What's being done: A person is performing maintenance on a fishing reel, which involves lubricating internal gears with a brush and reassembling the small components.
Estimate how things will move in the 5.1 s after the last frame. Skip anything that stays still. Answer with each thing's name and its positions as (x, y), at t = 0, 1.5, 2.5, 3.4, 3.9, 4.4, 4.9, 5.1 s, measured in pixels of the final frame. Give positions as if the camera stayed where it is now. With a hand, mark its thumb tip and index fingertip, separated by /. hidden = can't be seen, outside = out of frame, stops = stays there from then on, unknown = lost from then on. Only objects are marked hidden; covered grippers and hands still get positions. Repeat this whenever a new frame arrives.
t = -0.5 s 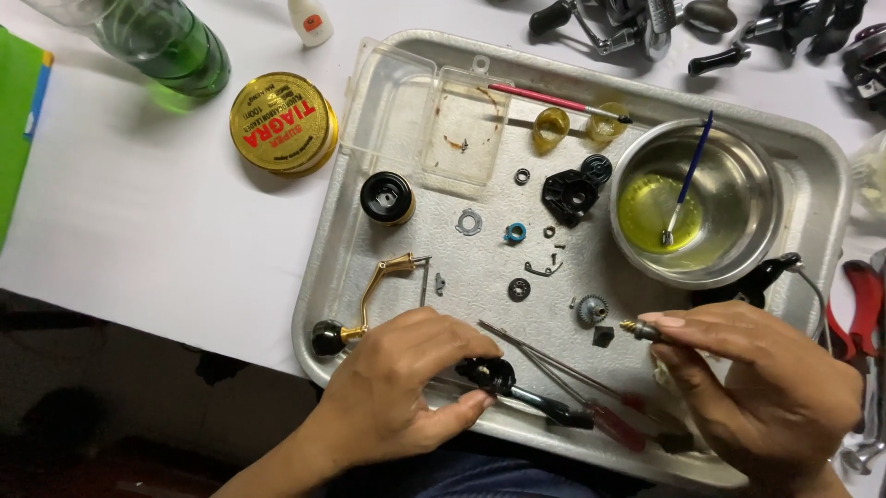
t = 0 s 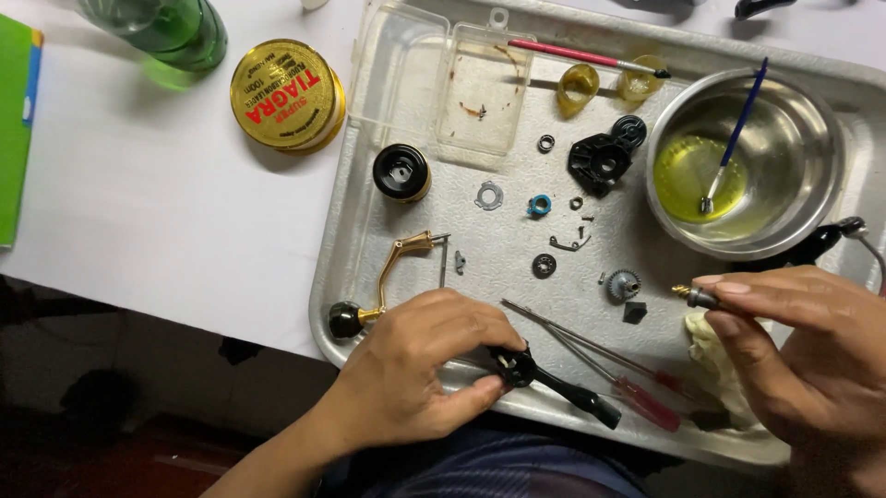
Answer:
black reel body: (515, 367) (521, 372) (543, 376) (541, 376) (546, 376) (549, 378) (548, 380) (545, 371)
brass pinion gear with metal sleeve: (695, 295) (650, 311) (561, 389) hidden hidden hidden hidden (564, 365)
left hand: (503, 376)/(518, 349) (513, 384)/(521, 354) (538, 393)/(554, 360) (544, 393)/(556, 360) (547, 388)/(559, 363) (550, 389)/(559, 363) (551, 394)/(558, 360) (559, 389)/(567, 348)
right hand: (710, 307)/(728, 297) (673, 317)/(668, 300) (593, 409)/(574, 396) (577, 396)/(563, 381) (577, 397)/(564, 382) (578, 397)/(570, 379) (583, 397)/(573, 381) (584, 382)/(583, 366)

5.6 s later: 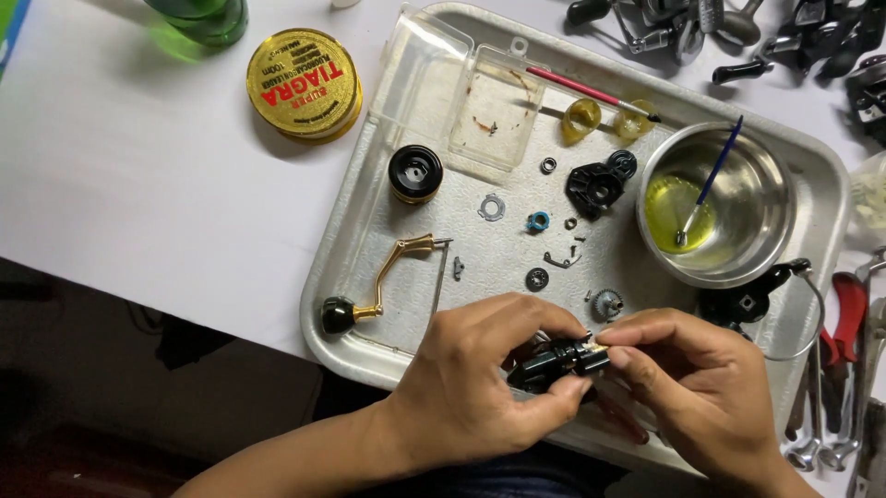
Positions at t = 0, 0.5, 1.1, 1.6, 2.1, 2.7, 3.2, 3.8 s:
black reel body: (556, 364) (554, 352) (525, 365) (520, 363) (514, 359) (514, 357) (514, 356) (521, 360)
brass pinion gear with metal sleeve: (588, 350) (580, 348) (532, 369) (522, 369) stops
small blue bearing collar: (539, 221) (539, 221) (539, 221) (539, 221) (539, 221) (541, 225) (547, 227) (589, 337)
left hand: (576, 376)/(580, 338) (564, 376)/(578, 328) (507, 382)/(540, 347) (498, 377)/(524, 347) (494, 373)/(520, 345) (493, 371)/(518, 342) (500, 378)/(522, 340) (538, 384)/(544, 336)
right hand: (616, 357)/(608, 343) (606, 361)/(599, 352) (623, 360)/(610, 347) (643, 299)/(645, 296) (555, 239)/(562, 210) (548, 233)/(550, 210) (546, 234)/(563, 211) (591, 341)/(593, 329)

